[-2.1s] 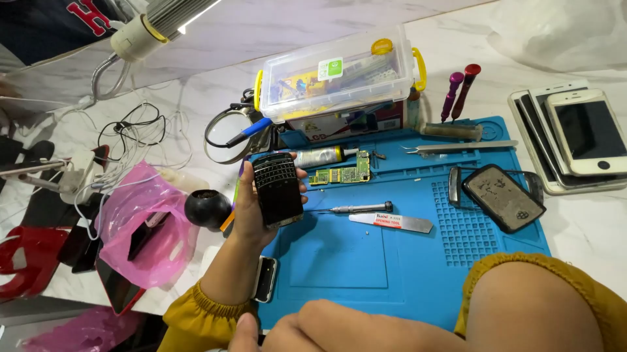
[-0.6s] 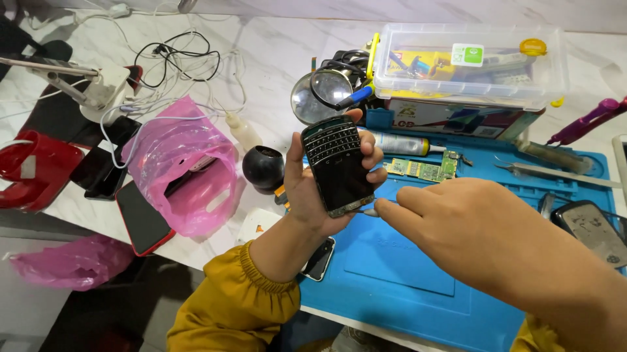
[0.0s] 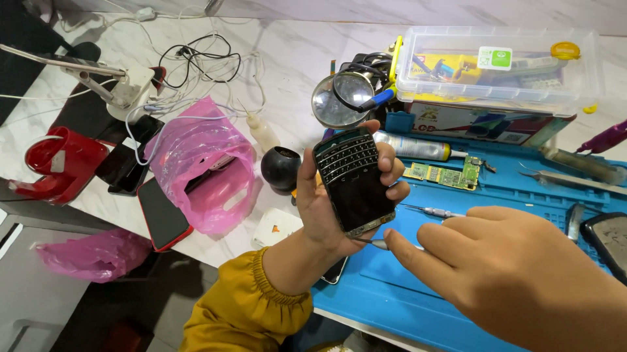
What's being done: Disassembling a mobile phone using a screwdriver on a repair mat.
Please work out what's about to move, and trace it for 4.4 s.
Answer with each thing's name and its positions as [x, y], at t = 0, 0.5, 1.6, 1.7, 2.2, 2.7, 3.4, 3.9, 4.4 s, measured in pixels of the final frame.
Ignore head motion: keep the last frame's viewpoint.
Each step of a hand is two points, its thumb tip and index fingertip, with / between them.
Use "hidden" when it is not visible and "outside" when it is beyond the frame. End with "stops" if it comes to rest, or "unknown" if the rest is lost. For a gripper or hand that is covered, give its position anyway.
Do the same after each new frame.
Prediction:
black phone with keyboard: [355, 182] [354, 180] [326, 158] [329, 159] [331, 159] [331, 156] [332, 158] [334, 163] [340, 163]
silver precision screwdriver: [381, 244] [381, 237] [377, 210] [375, 211] [379, 210] [374, 203] [374, 204] [370, 208] [381, 210]
left hand: [309, 150]/[373, 127] [310, 149]/[372, 125] [292, 143]/[322, 109] [294, 145]/[324, 111] [302, 151]/[333, 109] [306, 135]/[332, 111] [306, 134]/[336, 112] [307, 140]/[336, 115] [314, 138]/[345, 117]
right hand: [437, 257]/[397, 241] [436, 246]/[396, 234] [367, 237]/[406, 223] [378, 220]/[420, 232] [375, 226]/[412, 230] [360, 221]/[404, 215] [377, 207]/[416, 221] [378, 212]/[420, 225] [391, 206]/[410, 215]

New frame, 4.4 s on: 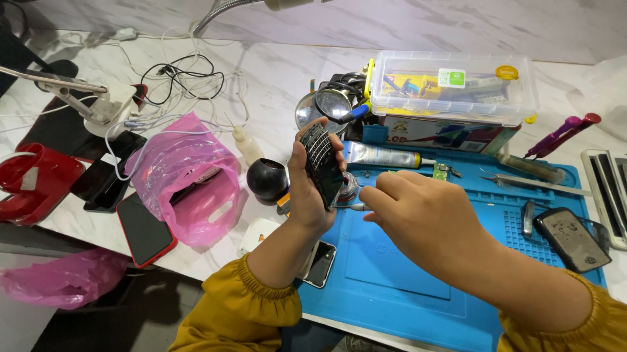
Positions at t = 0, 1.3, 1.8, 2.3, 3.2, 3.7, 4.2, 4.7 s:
black phone with keyboard: [322, 165] [356, 180] [372, 187] [363, 184] [337, 166] [336, 165] [337, 168] [341, 170]
silver precision screwdriver: [361, 207] [415, 219] [414, 223] [407, 223] [401, 204] [395, 208] [397, 206] [390, 206]
left hand: [298, 142]/[325, 124] [333, 150]/[367, 136] [364, 191]/[365, 139] [350, 164]/[366, 138] [297, 143]/[341, 121] [299, 144]/[340, 122] [298, 148]/[341, 123] [305, 153]/[345, 130]
right hand: [369, 204]/[386, 210] [402, 221]/[404, 207] [383, 226]/[386, 225] [390, 222]/[390, 225] [409, 209]/[400, 200] [401, 213]/[392, 206] stops

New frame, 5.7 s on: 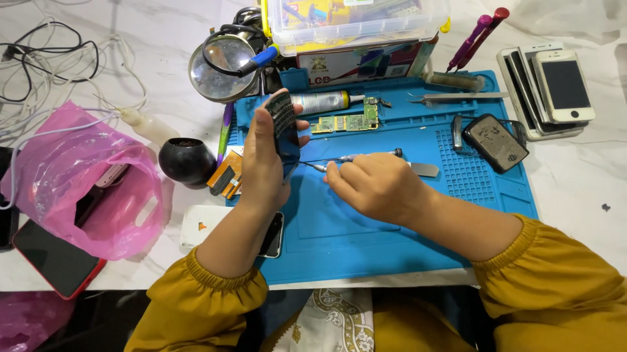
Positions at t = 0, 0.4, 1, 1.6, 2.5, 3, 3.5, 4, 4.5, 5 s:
silver precision screwdriver: [324, 169] [328, 164] [331, 167] [328, 167] [337, 173] [338, 170] [332, 166] [342, 166] [336, 165] [336, 166]
left hand: [254, 116]/[283, 95] [270, 137]/[289, 93] [250, 115]/[282, 96] [240, 115]/[284, 97] [252, 113]/[290, 102] [257, 115]/[286, 92] [254, 114]/[285, 90] [253, 113]/[286, 89] stops
right hand: [339, 165]/[328, 166] [333, 163]/[345, 176] [339, 166]/[347, 173] [337, 167]/[341, 169] [341, 170]/[339, 176] [331, 175]/[339, 165] [339, 166]/[339, 156] [332, 173]/[335, 136] [337, 166]/[334, 134] [333, 166]/[332, 135]

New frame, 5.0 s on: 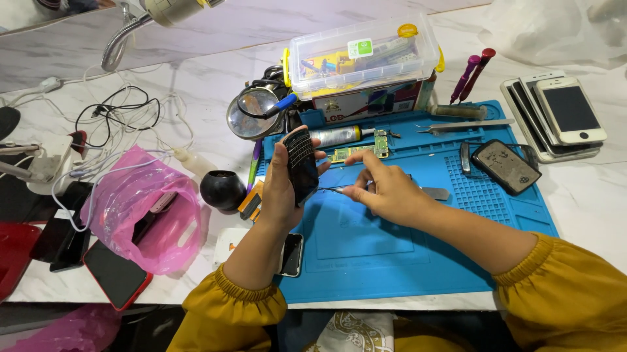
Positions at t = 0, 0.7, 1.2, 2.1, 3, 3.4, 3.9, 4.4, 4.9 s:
silver precision screwdriver: [350, 192] [350, 186] [353, 185] [354, 178] [337, 207] [337, 208] [338, 203] stops
left hand: [274, 147]/[303, 129] [262, 145]/[296, 127] [275, 143]/[314, 134] [267, 141]/[307, 131] [260, 145]/[306, 130] [261, 144]/[308, 130] [255, 144]/[301, 128] [262, 147]/[304, 131] [248, 146]/[291, 125]
right hand: [347, 191]/[346, 165] [352, 186]/[346, 173] [352, 185]/[346, 172] [353, 176]/[349, 165] [340, 208]/[334, 206] [341, 209]/[333, 206] [339, 203]/[332, 200] stops

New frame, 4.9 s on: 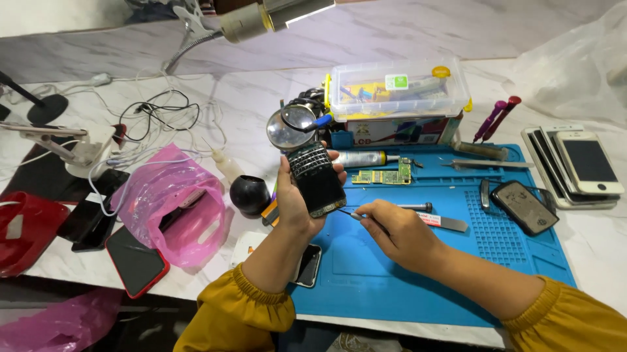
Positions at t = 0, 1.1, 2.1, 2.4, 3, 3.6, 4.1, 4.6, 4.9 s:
black phone with keyboard: [316, 180] [318, 181] [343, 194] [343, 194] [343, 194] [358, 188] stops
silver precision screwdriver: [362, 219] [364, 221] [393, 189] [394, 189] [393, 188] [395, 184] stops
left hand: [282, 156]/[323, 143] [281, 159]/[325, 140] [317, 185]/[358, 164] [319, 183]/[359, 163] [320, 183]/[358, 161] [363, 205]/[365, 160] [362, 199]/[363, 159] [367, 197]/[365, 159] [366, 196]/[366, 161]
right hand: [361, 217]/[353, 212] [364, 218]/[355, 216] [392, 189]/[386, 179] [393, 188]/[385, 177] [393, 188]/[385, 177] [402, 174]/[394, 203] [392, 184]/[395, 181] [392, 184]/[398, 190] [393, 188]/[397, 184]

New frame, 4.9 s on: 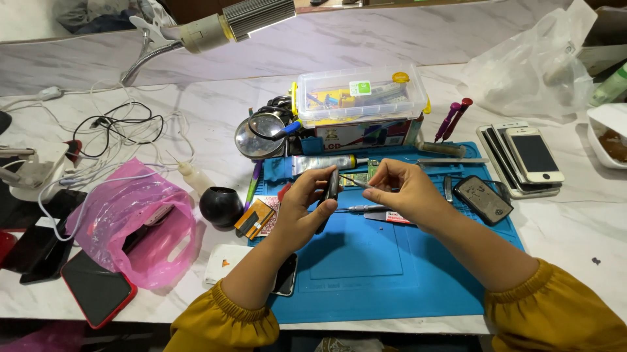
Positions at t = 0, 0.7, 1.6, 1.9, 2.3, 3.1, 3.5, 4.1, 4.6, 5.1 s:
black phone with keyboard: [329, 198] [331, 207] [331, 208] [328, 207] [327, 207] [328, 209] [331, 211] [330, 211] [329, 205] [327, 207]
silver precision screwdriver: [370, 189] [374, 190] [373, 189] [374, 191] [377, 192] [374, 200] [374, 206] [375, 206] [368, 206] [361, 201]
left hand: [338, 202]/[336, 167] [344, 205]/[339, 176] [343, 205]/[340, 176] [337, 197]/[341, 174] [329, 192]/[339, 174] [325, 192]/[341, 174] [330, 198]/[343, 178] [329, 196]/[343, 178] [337, 208]/[335, 172] [337, 201]/[333, 172]
right hand: [365, 192]/[367, 187] [369, 178]/[371, 191] [374, 187]/[372, 174] [375, 191]/[374, 167] [373, 194]/[375, 165] [369, 202]/[366, 194] [366, 208]/[362, 202] [367, 207]/[363, 200] [366, 207]/[361, 206] [365, 198]/[375, 212]

